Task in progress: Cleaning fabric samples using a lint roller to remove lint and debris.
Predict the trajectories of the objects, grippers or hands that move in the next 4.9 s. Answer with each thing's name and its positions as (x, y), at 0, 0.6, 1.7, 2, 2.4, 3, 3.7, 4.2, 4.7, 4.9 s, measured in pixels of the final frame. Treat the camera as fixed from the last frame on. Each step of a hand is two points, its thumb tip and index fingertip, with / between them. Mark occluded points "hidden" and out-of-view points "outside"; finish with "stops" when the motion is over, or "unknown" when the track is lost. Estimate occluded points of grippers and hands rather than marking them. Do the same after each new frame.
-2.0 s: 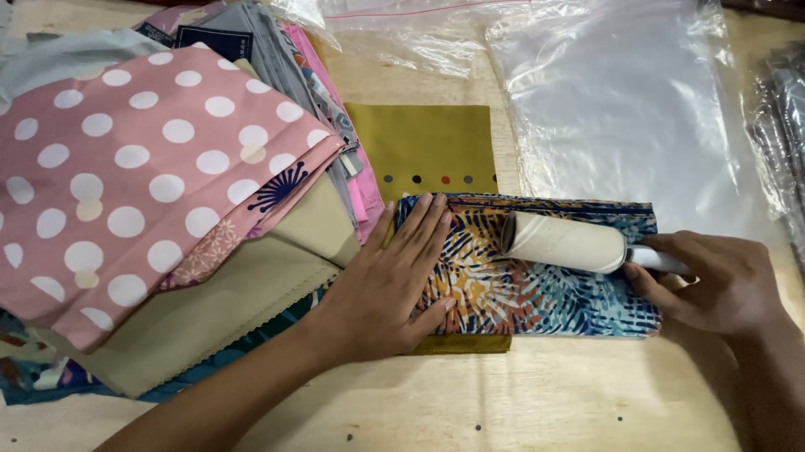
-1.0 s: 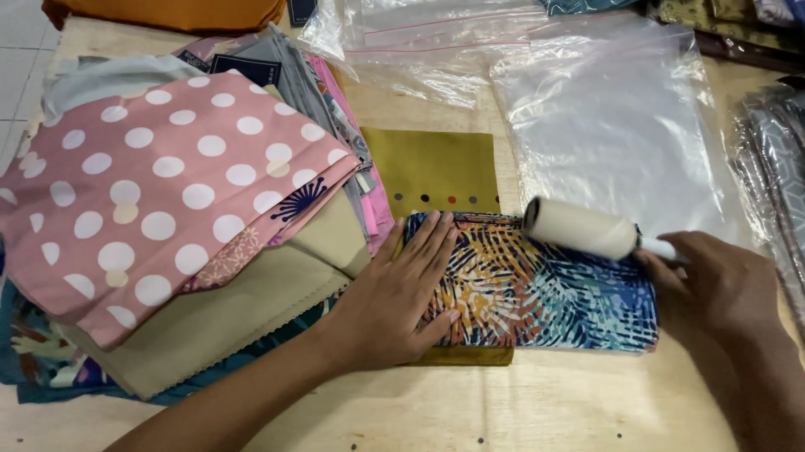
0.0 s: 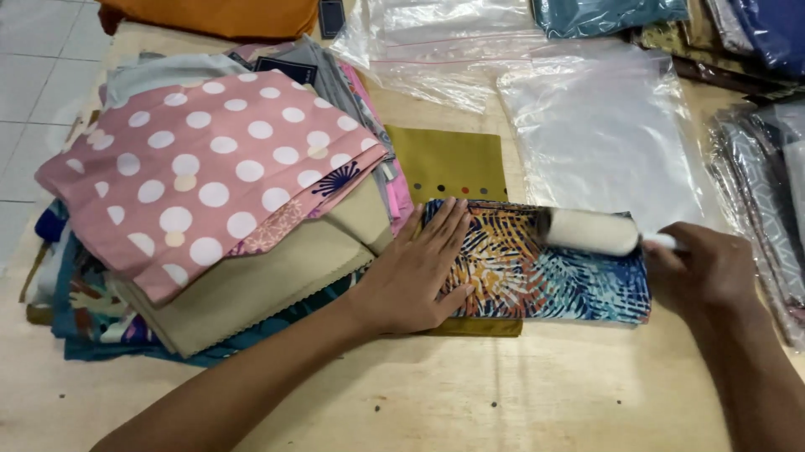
lint roller with white handle: (604, 234) (549, 299) (600, 281) (681, 288) (703, 272) (655, 275) (618, 267) (640, 262) (706, 298) (522, 307)
left hand: (477, 288)/(472, 214) (479, 288)/(466, 214) (483, 285)/(479, 207) (485, 282)/(480, 206) (484, 282)/(478, 207) (482, 283)/(477, 207) (483, 284)/(478, 209) (485, 284)/(478, 208) (570, 382)/(563, 325) (569, 381)/(559, 376)
right hand: (652, 245)/(671, 264) (572, 368)/(589, 330) (620, 334)/(635, 314) (672, 351)/(706, 332) (700, 338)/(729, 312) (672, 348)/(683, 326) (632, 331)/(649, 303) (641, 332)/(669, 301) (679, 402)/(691, 368) (529, 443)/(543, 365)

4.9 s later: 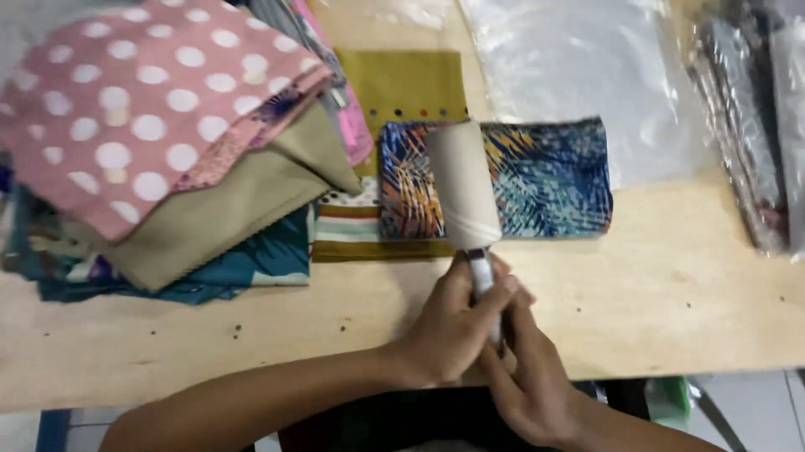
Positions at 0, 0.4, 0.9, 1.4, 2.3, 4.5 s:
lint roller with white handle: (472, 216) (483, 230) (426, 177) (389, 143) (351, 154) (318, 207)
left hand: (512, 279)/(506, 277) (470, 284)/(440, 250) (424, 244)/(387, 221) (377, 208)/(356, 190) (344, 212)/(328, 206) (328, 257)/(319, 249)
right hand: (482, 342)/(496, 273) (542, 191)/(538, 142) (548, 186)/(544, 138) (545, 189)/(540, 144) (541, 190)/(536, 145) (561, 185)/(567, 131)

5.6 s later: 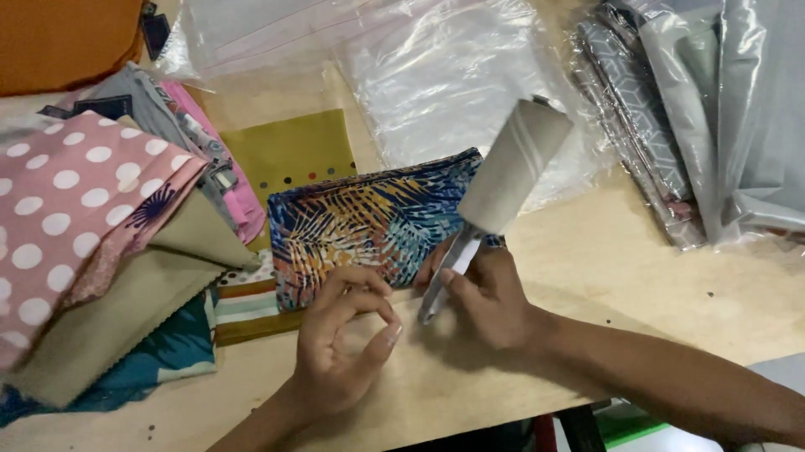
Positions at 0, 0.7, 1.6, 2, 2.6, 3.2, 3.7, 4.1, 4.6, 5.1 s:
lint roller with white handle: (498, 195) (441, 181) (442, 176) (477, 138) (490, 143) (470, 190) (471, 157) (452, 165) (458, 179) (457, 165)
left hand: (395, 323)/(393, 323) (334, 337)/(326, 341) (316, 295)/(325, 266) (329, 253)/(312, 190) (331, 254)/(305, 185) (335, 251)/(306, 180) (334, 250)/(307, 178) (334, 252)/(306, 180) stops
right hand: (442, 264)/(431, 281) (434, 249)/(428, 255) (433, 251)/(422, 243) (502, 187)/(509, 171) (519, 167)/(545, 173) (499, 200)/(511, 189) (500, 169)/(514, 169) (473, 175)/(493, 172) (484, 185)/(498, 178) (483, 174)/(494, 165)

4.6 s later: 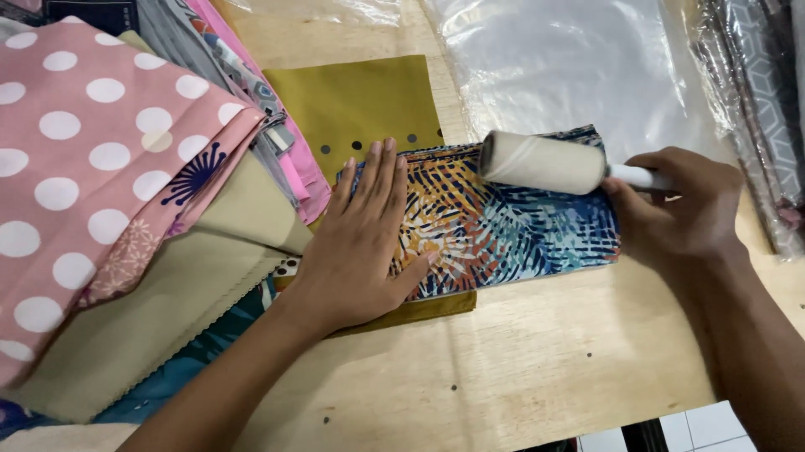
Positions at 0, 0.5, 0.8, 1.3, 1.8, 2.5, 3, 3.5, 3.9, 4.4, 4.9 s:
lint roller with white handle: (569, 167) (570, 150) (567, 152) (570, 152) (573, 148) (570, 150) (572, 150) (569, 189) (570, 191) (574, 174) (562, 172)
right hand: (606, 179)/(623, 172) (605, 165)/(623, 156) (601, 170)/(612, 155) (598, 170)/(602, 166) (602, 173)/(610, 159) (597, 172)/(607, 159) (610, 183)/(613, 158) (596, 189)/(605, 171) (602, 192)/(602, 183) (611, 178)/(613, 175) (603, 174)/(603, 167)

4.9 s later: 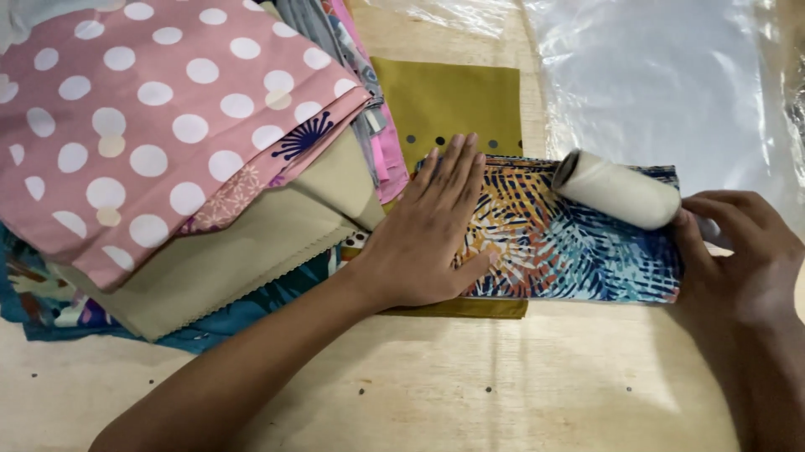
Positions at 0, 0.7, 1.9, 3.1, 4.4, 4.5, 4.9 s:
lint roller with white handle: (636, 200) (587, 242) (587, 191) (588, 210) (605, 211) (636, 192) (617, 170)
left hand: (502, 253)/(486, 156) (447, 193)/(464, 154) (449, 195)/(456, 146) (455, 196)/(454, 146) stops
right hand: (680, 209)/(680, 202) (618, 261)/(629, 236) (662, 230)/(665, 205) (648, 243)/(665, 213) (715, 229)/(685, 240) (739, 221)/(697, 251) (698, 207)/(696, 259)

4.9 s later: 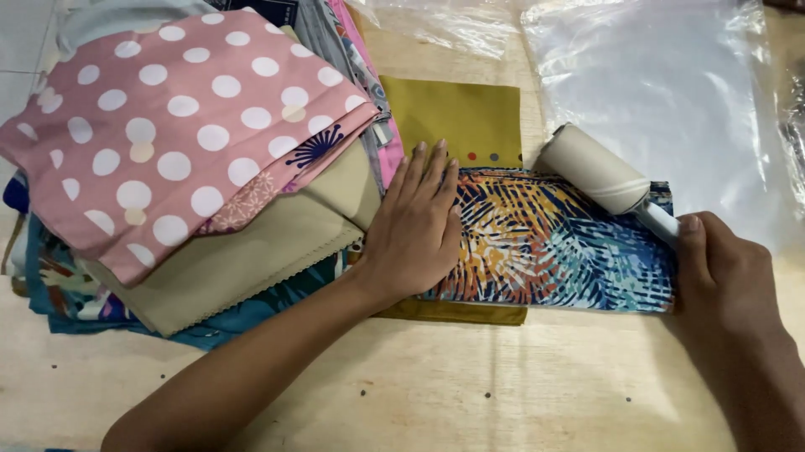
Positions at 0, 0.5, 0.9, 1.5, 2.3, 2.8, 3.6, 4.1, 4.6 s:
lint roller with white handle: (613, 183) (610, 185) (614, 188) (618, 197) (583, 238) (581, 236) (584, 223) (578, 214) (591, 217)
left hand: (458, 208)/(458, 159) (460, 212)/(457, 161) (460, 214)/(458, 161) (463, 230)/(480, 198) (472, 252)/(477, 213) (468, 244)/(474, 208) (474, 229)/(480, 188) (473, 226)/(483, 186) (475, 225)/(490, 177)
right hand: (690, 219)/(691, 270) (683, 227)/(676, 250) (686, 228)/(671, 257) (652, 252)/(680, 238) (645, 269)/(651, 254) (639, 268)/(655, 253) (642, 251)/(648, 250) (635, 236)/(648, 254) (648, 244)/(658, 240)

